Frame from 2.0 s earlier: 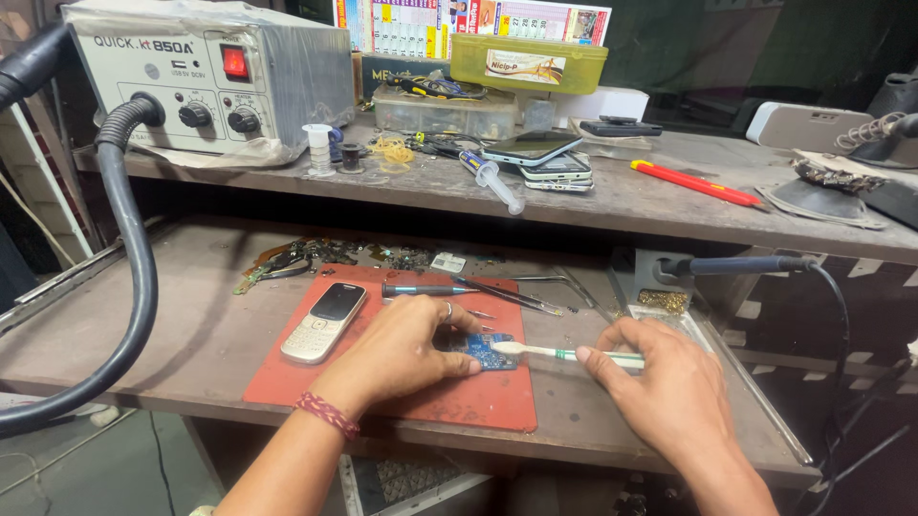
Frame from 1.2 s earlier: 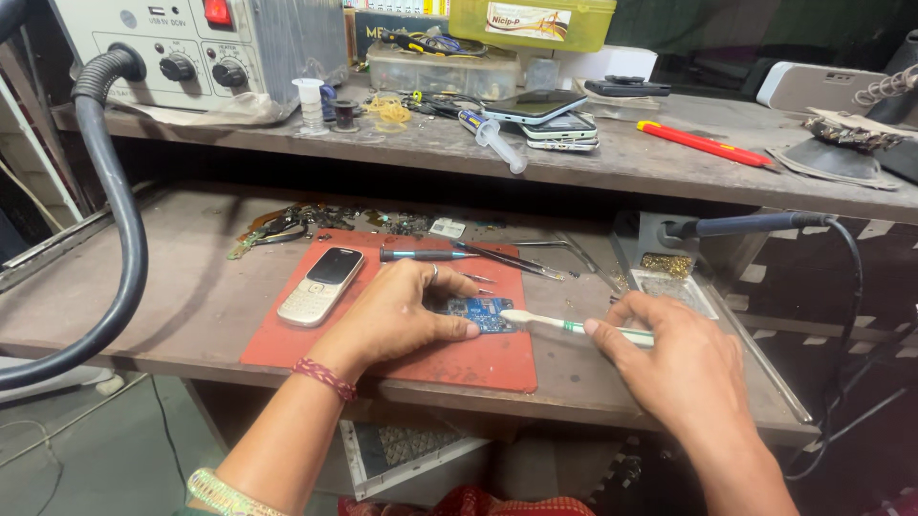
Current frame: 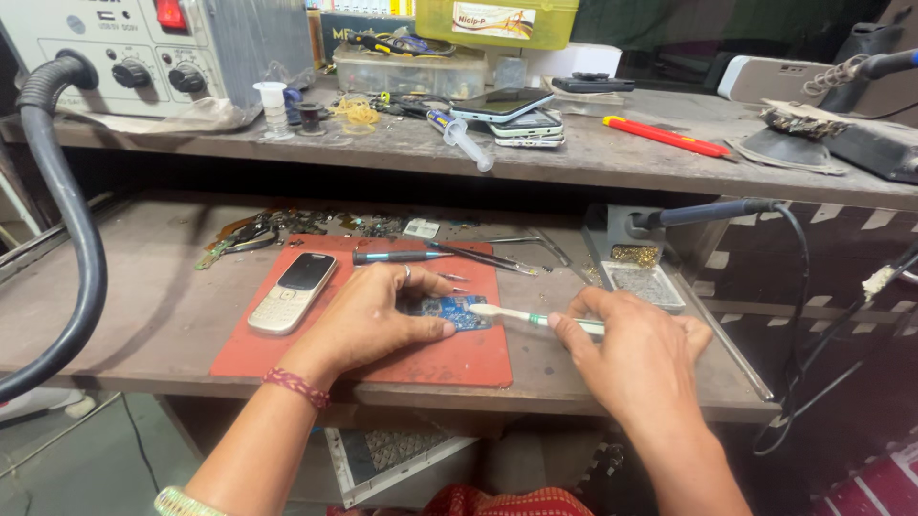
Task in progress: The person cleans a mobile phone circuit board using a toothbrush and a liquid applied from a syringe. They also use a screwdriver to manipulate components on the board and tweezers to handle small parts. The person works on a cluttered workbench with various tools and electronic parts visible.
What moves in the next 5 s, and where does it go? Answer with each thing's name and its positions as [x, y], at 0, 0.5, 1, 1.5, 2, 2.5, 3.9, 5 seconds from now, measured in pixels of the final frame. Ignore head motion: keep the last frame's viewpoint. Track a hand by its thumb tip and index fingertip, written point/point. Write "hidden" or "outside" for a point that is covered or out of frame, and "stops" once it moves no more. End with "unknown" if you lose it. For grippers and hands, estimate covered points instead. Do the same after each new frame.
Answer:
white and green toothbrush: [541, 320] [560, 309] [535, 329] [532, 330] [534, 332] [529, 305] [515, 317] [512, 319]
right hand: [557, 323]/[579, 319] [576, 316]/[588, 307] [548, 335]/[554, 335] [542, 335]/[549, 327] [548, 342]/[555, 338] [539, 311]/[546, 299] [527, 323]/[535, 317] [523, 322]/[532, 318]

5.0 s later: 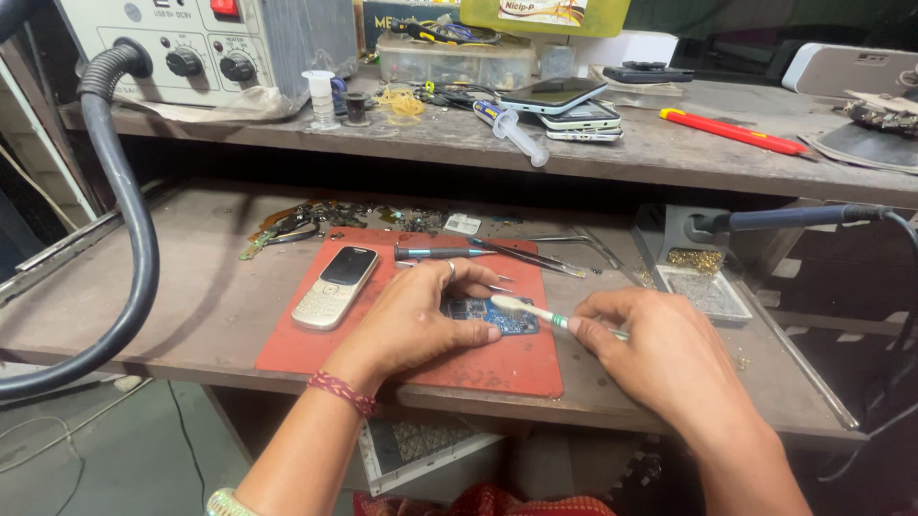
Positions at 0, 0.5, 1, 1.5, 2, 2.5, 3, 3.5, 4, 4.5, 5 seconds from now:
white and green toothbrush: [562, 322] [556, 327] [560, 323] [584, 292] [569, 318] [562, 311] [569, 276] [570, 315] [567, 315] [574, 323] [576, 328]
left hand: [492, 341]/[491, 286] [493, 339]/[494, 287] [491, 337]/[492, 283] [492, 336]/[491, 278] [490, 339]/[490, 277] [487, 336]/[488, 280] [490, 332]/[488, 288] [472, 320]/[483, 279] stops
right hand: [575, 327]/[584, 322] [567, 331]/[578, 324] [568, 324]/[581, 324] [595, 300]/[606, 298] [575, 326]/[591, 321] [566, 319]/[577, 302] [580, 285]/[586, 269] [560, 314]/[563, 301] [557, 319]/[559, 308] [562, 328]/[564, 315] [560, 331]/[567, 325]

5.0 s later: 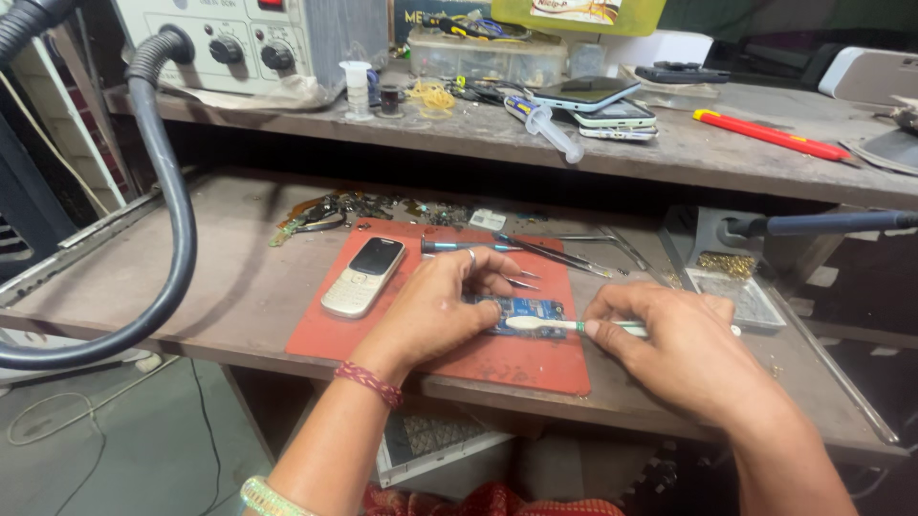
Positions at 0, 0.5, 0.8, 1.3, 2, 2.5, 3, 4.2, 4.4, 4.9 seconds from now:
white and green toothbrush: [602, 327] [608, 325] [609, 322] [611, 322] [561, 317] [554, 315] [580, 290] [576, 264] [565, 276] [572, 288]
silver pointed tweezers: [505, 277] [505, 277] [505, 277] [505, 277] [505, 277] [505, 277] [505, 277] [505, 277] [505, 277] [483, 267]
left hand: [494, 313]/[512, 277] [494, 314]/[511, 276] [493, 315]/[512, 281] [491, 312]/[507, 279] [464, 290]/[504, 267] [463, 293]/[504, 269] [465, 283]/[503, 258] [468, 278]/[495, 256] [468, 278]/[492, 257] [473, 279]/[488, 259]
right hand: [586, 329]/[593, 323] [589, 320]/[598, 323] [590, 323]/[599, 323] [596, 327]/[604, 325] [555, 326]/[562, 318] [556, 328]/[565, 326] [588, 303]/[587, 296] [593, 282]/[589, 262] [582, 290]/[582, 273] [504, 284]/[507, 262]

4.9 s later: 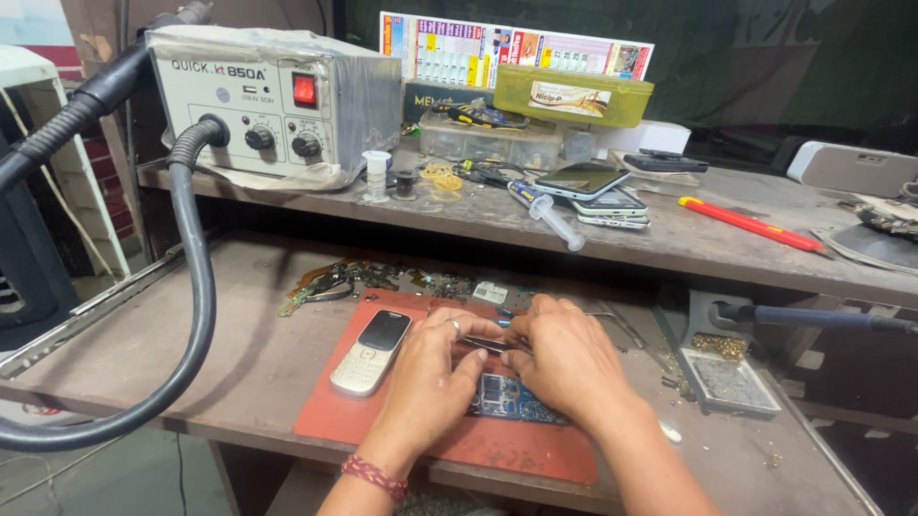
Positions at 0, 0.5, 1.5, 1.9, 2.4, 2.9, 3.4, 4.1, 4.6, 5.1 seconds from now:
blue phone circuit board: [515, 400] [515, 400] [513, 400] [505, 397] [502, 396] stops
silver pointed tweezers: [489, 343] [486, 311] [537, 382] [535, 392] [526, 393] [527, 394] [519, 394] stops
left hand: [480, 354]/[494, 335] [487, 326]/[483, 297] [486, 408]/[494, 370] [476, 407]/[495, 369] [478, 408]/[495, 371] [478, 408]/[495, 370] [479, 410]/[497, 371] [477, 409]/[495, 373] [478, 407]/[496, 373] [473, 402]/[492, 369]
right hand: [509, 359]/[511, 337] [502, 306]/[531, 254] [537, 388]/[534, 375] [530, 403]/[527, 390] [531, 405]/[523, 394] [529, 405]/[523, 392] stops

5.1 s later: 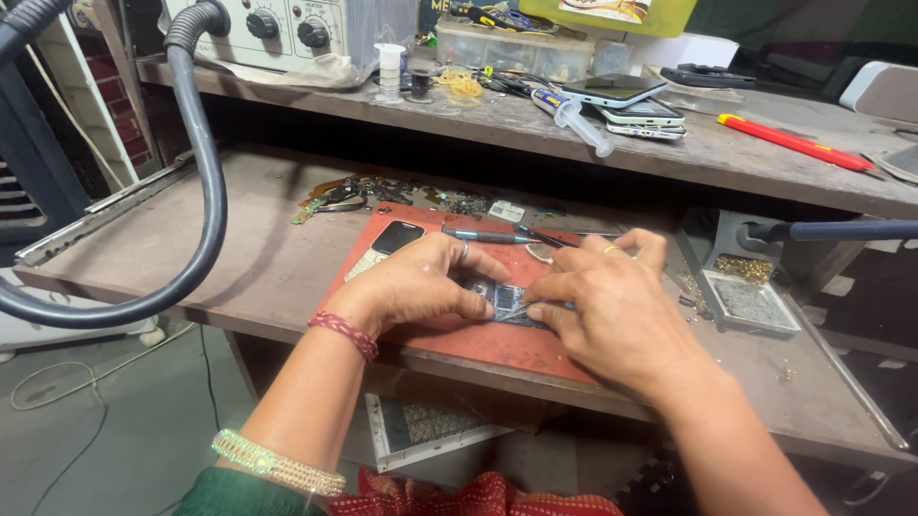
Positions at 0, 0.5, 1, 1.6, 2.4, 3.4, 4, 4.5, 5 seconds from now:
blue phone circuit board: [511, 304] [514, 306] [512, 305] [511, 306] [521, 308] [524, 309] [529, 307] [527, 290] [532, 291]
silver pointed tweezers: [535, 304] [550, 303] [542, 305] [540, 307] [563, 314] [564, 313] [571, 317] [571, 304] [574, 313]
left hand: [487, 314]/[506, 283] [490, 318]/[510, 284] [490, 318]/[509, 287] [489, 318]/[508, 287] [504, 323]/[517, 290] [507, 323]/[517, 295] [512, 327]/[522, 293] [516, 319]/[507, 277] [514, 314]/[510, 272]
right hand: [539, 313]/[533, 305] [552, 315]/[545, 305] [538, 316]/[540, 306] [537, 316]/[534, 308] [558, 321]/[558, 311] [555, 319]/[559, 309] [570, 323]/[569, 316] [574, 313]/[572, 296] [564, 317]/[558, 296]

